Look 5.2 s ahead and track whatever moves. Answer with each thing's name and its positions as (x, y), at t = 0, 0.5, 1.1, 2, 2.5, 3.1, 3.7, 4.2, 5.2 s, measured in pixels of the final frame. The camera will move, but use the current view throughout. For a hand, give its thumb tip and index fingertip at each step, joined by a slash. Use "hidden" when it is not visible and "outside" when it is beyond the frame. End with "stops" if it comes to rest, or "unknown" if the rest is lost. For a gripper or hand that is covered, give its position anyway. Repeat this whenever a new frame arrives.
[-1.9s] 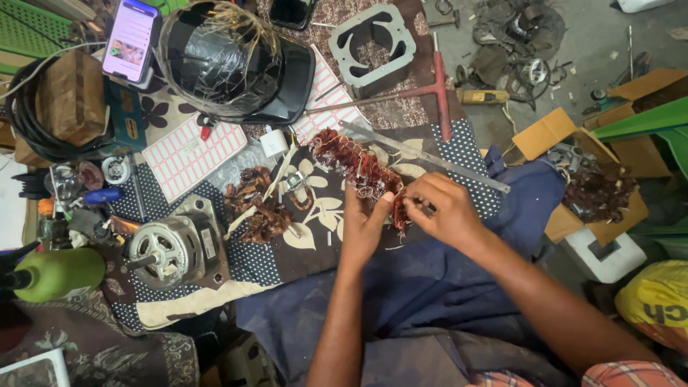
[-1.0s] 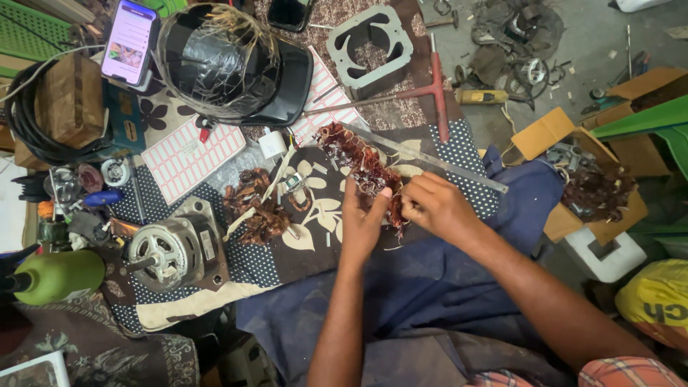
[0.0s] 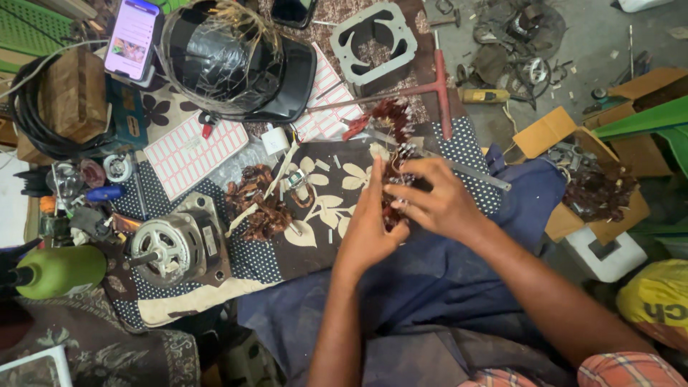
copper winding bundle tied with string: (397, 154) (408, 143) (403, 140) (404, 140) (400, 144) (404, 147) (408, 145) (405, 146) (401, 146)
left hand: (403, 222)/(375, 155) (389, 203)/(387, 187) (370, 198)/(377, 191) (374, 186)/(376, 176) (365, 183)/(362, 181) (381, 196)/(369, 167) (392, 194)/(379, 171) (393, 195)/(381, 177) (399, 200)/(386, 183)
right hand: (399, 206)/(392, 187) (400, 192)/(398, 178) (399, 191)/(391, 181) (402, 194)/(402, 184) (400, 201)/(405, 196) (403, 204)/(402, 197) (407, 199)/(407, 191) (409, 200)/(409, 193) (412, 196)/(416, 188)

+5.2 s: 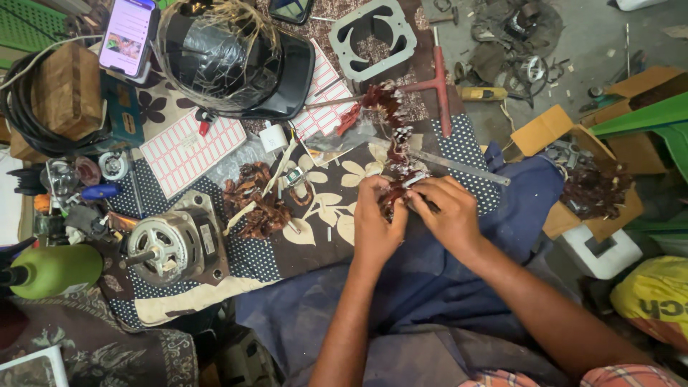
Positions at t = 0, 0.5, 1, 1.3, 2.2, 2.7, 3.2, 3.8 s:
copper winding bundle tied with string: (400, 144) (399, 145) (400, 143) (399, 145) (388, 145) (365, 144) stops
left hand: (398, 198)/(385, 181) (398, 199)/(378, 181) (399, 202)/(381, 192) (399, 202)/(381, 193) (386, 201)/(378, 189) (383, 200)/(382, 191) (388, 204)/(384, 195) (385, 202)/(379, 197)
right hand: (411, 194)/(415, 186) (411, 198)/(410, 188) (410, 198)/(409, 186) (410, 195)/(412, 188) (411, 199)/(403, 186) (399, 200)/(391, 186) (396, 202)/(389, 196) (393, 203)/(384, 196)

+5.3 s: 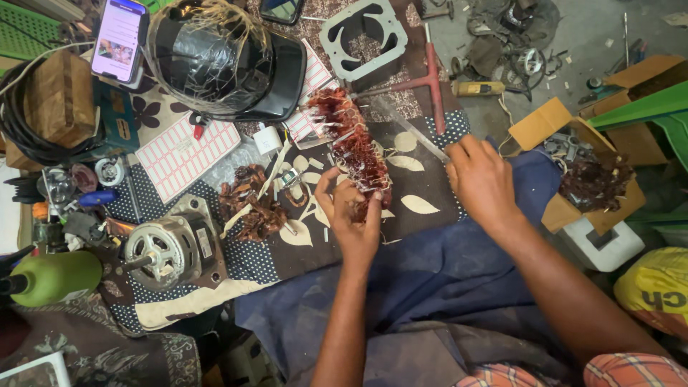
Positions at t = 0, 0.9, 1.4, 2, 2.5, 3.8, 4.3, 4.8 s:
copper winding bundle tied with string: (353, 146) (344, 148) (337, 152) (339, 154) (341, 159) (344, 152) (351, 153) (364, 142)
long steel hacksaw blade: (443, 157) (435, 166) (441, 197) (447, 218) (444, 242) (451, 250) (457, 236) (460, 248)
left hand: (376, 195)/(362, 197) (373, 192)/(346, 184) (374, 187)/(338, 173) (378, 183)/(343, 169) (384, 181)/(347, 172) (394, 180)/(370, 162) (383, 173)/(370, 161) (400, 168)/(387, 155)
right hand: (449, 165)/(450, 152) (431, 169)/(435, 161) (440, 200)/(431, 183) (450, 222)/(436, 202) (432, 232)/(423, 214) (425, 211)/(417, 207) (433, 187)/(419, 177) (425, 189)/(427, 213)

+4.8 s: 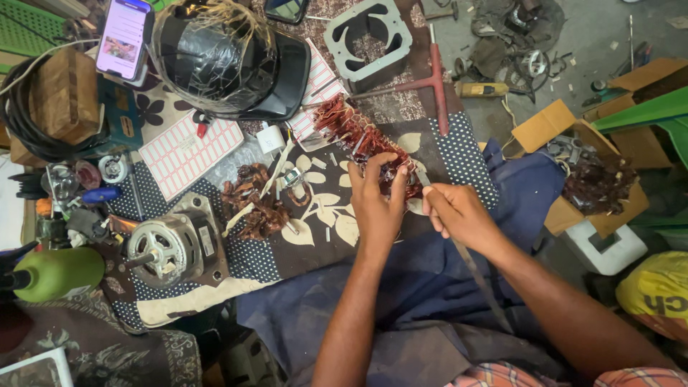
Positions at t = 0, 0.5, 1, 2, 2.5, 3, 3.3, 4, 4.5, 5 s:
copper winding bundle tied with string: (367, 142) (366, 140) (365, 139) (367, 141) (369, 138) (373, 136) (374, 133) (390, 127) (411, 124) (413, 120)
long steel hacksaw blade: (462, 249) (471, 254) (466, 256) (474, 217) (437, 217) stops
left hand: (402, 169)/(390, 155) (403, 167)/(392, 155) (403, 166)/(392, 153) (402, 168)/(390, 154) (402, 169)/(391, 154) (407, 170)/(397, 155) (409, 171)/(400, 157) (407, 176)/(412, 151) (398, 184)/(379, 148) (409, 187)/(393, 163)
right hand: (427, 190)/(429, 214) (427, 187)/(433, 211) (425, 188)/(431, 213) (453, 154)/(444, 174) (423, 167)/(420, 155) (415, 184)/(416, 177) (416, 187)/(415, 178) (419, 186)/(418, 172) (431, 170)/(440, 157) (412, 171)/(416, 159)

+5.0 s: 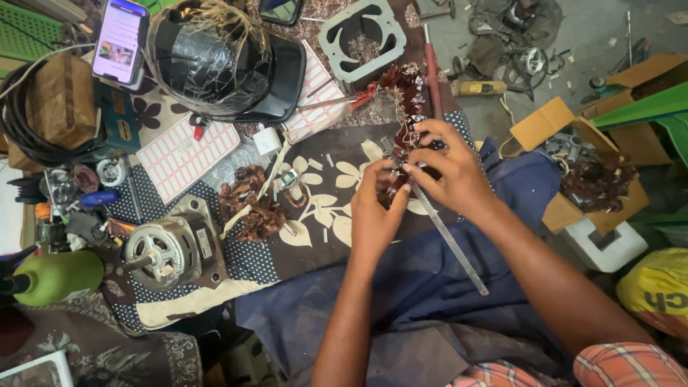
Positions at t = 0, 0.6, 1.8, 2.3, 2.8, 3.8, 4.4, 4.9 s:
copper winding bundle tied with string: (410, 120) (408, 118) (407, 125) (404, 121) (401, 124) (404, 133) (397, 135) (379, 138)
left hand: (406, 187)/(390, 163) (397, 187)/(395, 178) (396, 190)/(393, 187) (393, 186)/(390, 185) (402, 176)/(389, 171) (398, 208)/(398, 207) (394, 205)/(382, 204) (390, 193)/(376, 179)
right hand: (410, 171)/(413, 159) (408, 182)/(390, 166) (421, 173)/(422, 167) (418, 173)/(419, 166) (415, 179)/(412, 161) (418, 179)/(414, 170) (401, 204)/(396, 197) (412, 183)/(407, 180)

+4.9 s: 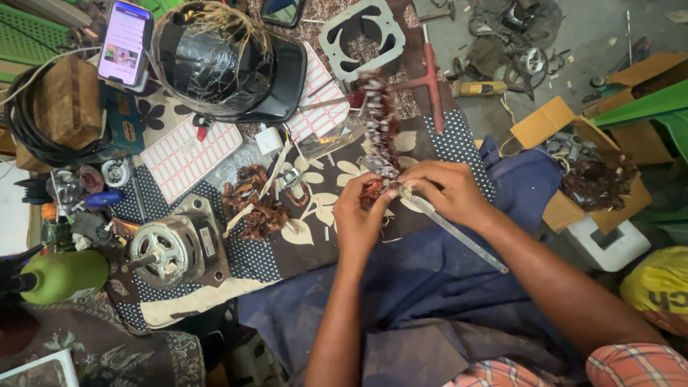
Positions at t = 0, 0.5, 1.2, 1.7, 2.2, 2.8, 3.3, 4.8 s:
copper winding bundle tied with string: (380, 138) (351, 138) (340, 158) (345, 160) (341, 166) (336, 165) (337, 165) (344, 168)
left hand: (391, 192)/(376, 178) (383, 188)/(382, 178) (381, 187)/(385, 174) (384, 188)/(392, 178) (371, 188)/(375, 182) (363, 185)/(362, 177) (363, 186)/(363, 175) (384, 202)/(383, 165)
right hand: (412, 182)/(408, 179) (411, 179)/(408, 183) (397, 208)/(400, 202) (396, 189)/(388, 166) (391, 189)/(385, 177) (366, 175)/(353, 168) (365, 175)/(355, 170) (399, 156)/(394, 159)

